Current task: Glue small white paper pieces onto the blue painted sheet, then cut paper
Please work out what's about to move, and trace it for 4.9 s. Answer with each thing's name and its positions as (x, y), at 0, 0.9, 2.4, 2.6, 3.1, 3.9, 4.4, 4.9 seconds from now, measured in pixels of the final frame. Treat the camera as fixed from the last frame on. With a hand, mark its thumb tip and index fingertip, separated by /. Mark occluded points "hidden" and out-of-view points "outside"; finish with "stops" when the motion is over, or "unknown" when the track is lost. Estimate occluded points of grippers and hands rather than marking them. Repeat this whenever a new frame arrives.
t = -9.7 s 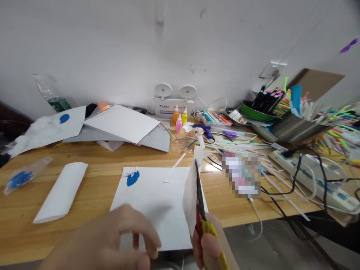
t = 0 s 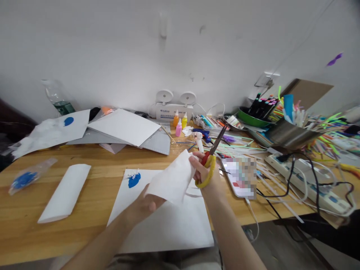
scissors with red and yellow handles: (210, 156) (180, 212) hidden (209, 131) (206, 169) (209, 172) (215, 177) (216, 185)
thin white paper piece: (173, 178) (182, 170) (182, 138) (182, 144) (154, 124) (147, 119) (148, 121) (149, 122)
left hand: (159, 203)/(177, 175) (175, 175)/(181, 190) (180, 137)/(189, 133) (183, 136)/(192, 131) (148, 121)/(158, 109) (139, 117)/(156, 105) (140, 117)/(157, 106) (139, 119)/(158, 108)
right hand: (190, 156)/(193, 154) (171, 200)/(173, 205) unknown

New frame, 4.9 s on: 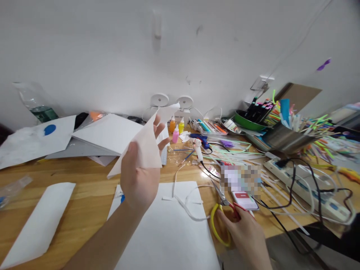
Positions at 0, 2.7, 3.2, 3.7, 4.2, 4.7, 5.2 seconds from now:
scissors with red and yellow handles: (223, 206) (206, 193) stops
thin white paper piece: (143, 145) (113, 140) (114, 133) (110, 137) (102, 142) (113, 145) (137, 152)
left hand: (130, 142)/(156, 127) (89, 140)/(121, 120) (82, 136)/(119, 117) (81, 138)/(117, 117) (83, 138)/(111, 119) (96, 140)/(126, 123) (131, 139)/(152, 127)

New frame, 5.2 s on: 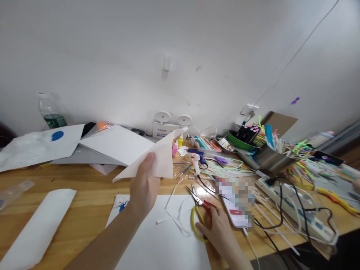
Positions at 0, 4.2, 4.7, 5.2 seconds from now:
scissors with red and yellow handles: (201, 208) (181, 176) stops
thin white paper piece: (155, 159) hidden hidden (165, 160)
right hand: (201, 221)/(207, 205) (177, 183)/(169, 185) (178, 183)/(169, 187) (180, 184)/(170, 188)

